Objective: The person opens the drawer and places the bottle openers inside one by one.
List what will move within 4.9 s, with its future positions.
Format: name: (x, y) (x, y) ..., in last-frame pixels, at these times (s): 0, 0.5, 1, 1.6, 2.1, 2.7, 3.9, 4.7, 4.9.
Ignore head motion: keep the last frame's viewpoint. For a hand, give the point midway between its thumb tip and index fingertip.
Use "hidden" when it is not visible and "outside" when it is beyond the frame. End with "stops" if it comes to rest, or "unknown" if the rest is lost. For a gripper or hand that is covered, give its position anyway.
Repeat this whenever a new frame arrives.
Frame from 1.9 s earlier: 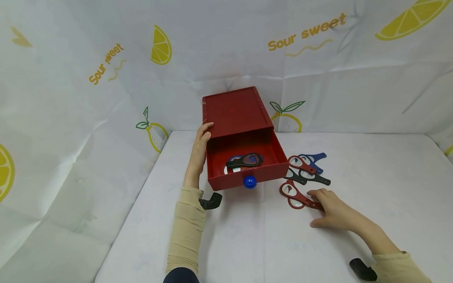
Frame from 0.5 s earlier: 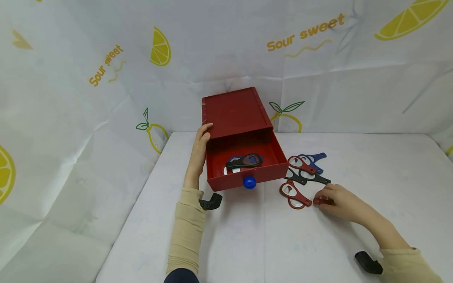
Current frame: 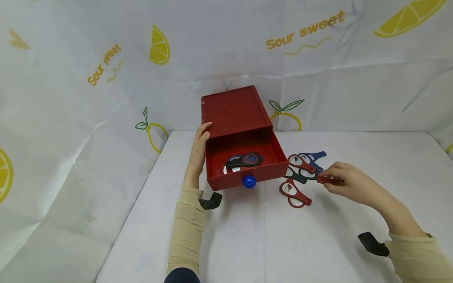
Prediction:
red bottle opener: (331, 181) (324, 167) (302, 147) (265, 132) (221, 171) stops
right hand: (330, 185) (321, 171) (300, 151) (266, 134) (260, 138) (260, 144) (263, 181) (256, 185) (254, 181)

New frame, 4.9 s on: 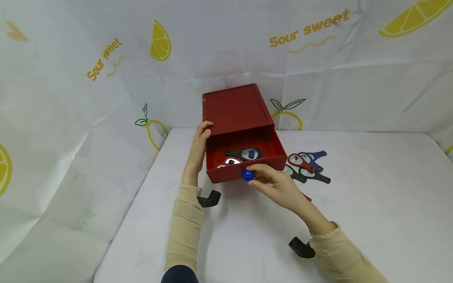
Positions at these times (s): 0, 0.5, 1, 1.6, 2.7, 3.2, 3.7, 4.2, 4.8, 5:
red drawer with blue knob: (245, 156) (242, 147) (240, 141) stops
red drawer with blue knob: hidden hidden (239, 156) (239, 156) (240, 155) (241, 155) (242, 161) (244, 167) (246, 173) (247, 174)
right hand: (255, 180) (249, 161) (246, 149) (245, 143) (250, 159) (247, 160) (249, 170) (251, 183) (253, 194) (255, 197)

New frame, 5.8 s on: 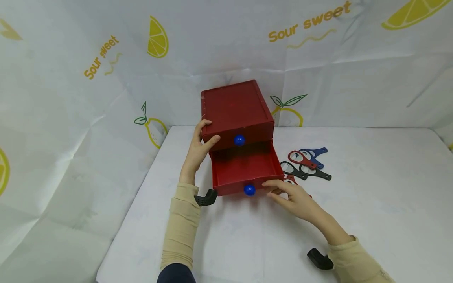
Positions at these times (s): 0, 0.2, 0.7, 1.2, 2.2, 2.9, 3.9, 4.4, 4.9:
red bottle opener: (294, 188) (294, 188) (294, 188) (295, 188) (312, 153) (254, 154) (242, 170) stops
right hand: (271, 193) (285, 194) (306, 192) (307, 195) (328, 164) (275, 160) (256, 169) stops

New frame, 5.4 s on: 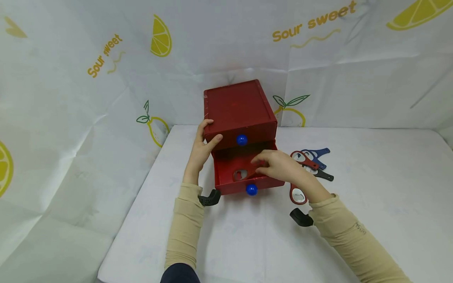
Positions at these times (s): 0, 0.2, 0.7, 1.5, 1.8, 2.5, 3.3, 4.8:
black bottle opener: (293, 169) (293, 169) (293, 169) (293, 169) (293, 169) (294, 170) (294, 169) (290, 159)
right hand: (259, 168) (259, 168) (261, 168) (299, 165) (306, 172) (310, 178) (309, 177) (316, 172)

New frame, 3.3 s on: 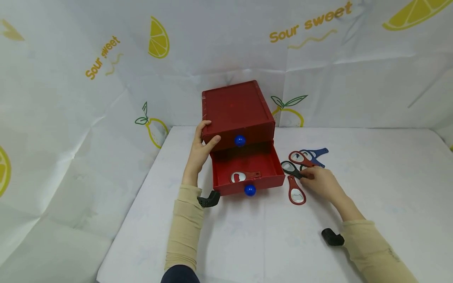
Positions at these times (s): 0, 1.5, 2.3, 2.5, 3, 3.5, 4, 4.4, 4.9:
black bottle opener: (292, 169) (287, 160) (249, 168) (250, 172) (246, 172) stops
right hand: (308, 177) (314, 172) (268, 167) (263, 165) (261, 165) (261, 166) (261, 167) (269, 165) (292, 172)

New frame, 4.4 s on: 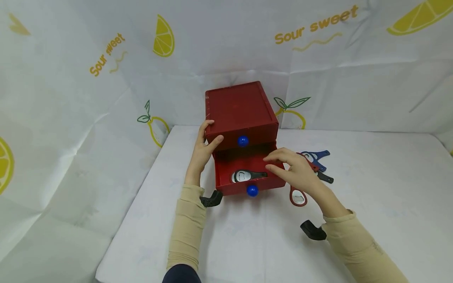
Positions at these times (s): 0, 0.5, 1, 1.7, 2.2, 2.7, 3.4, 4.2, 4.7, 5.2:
red bottle opener: (297, 194) (297, 194) (297, 194) (296, 192) (298, 191) (300, 191) (305, 189) (326, 171) (288, 163) (260, 164)
right hand: (272, 166) (295, 173) (296, 189) (295, 202) (301, 196) (305, 198) (311, 194) (336, 179) (301, 169) (268, 167)

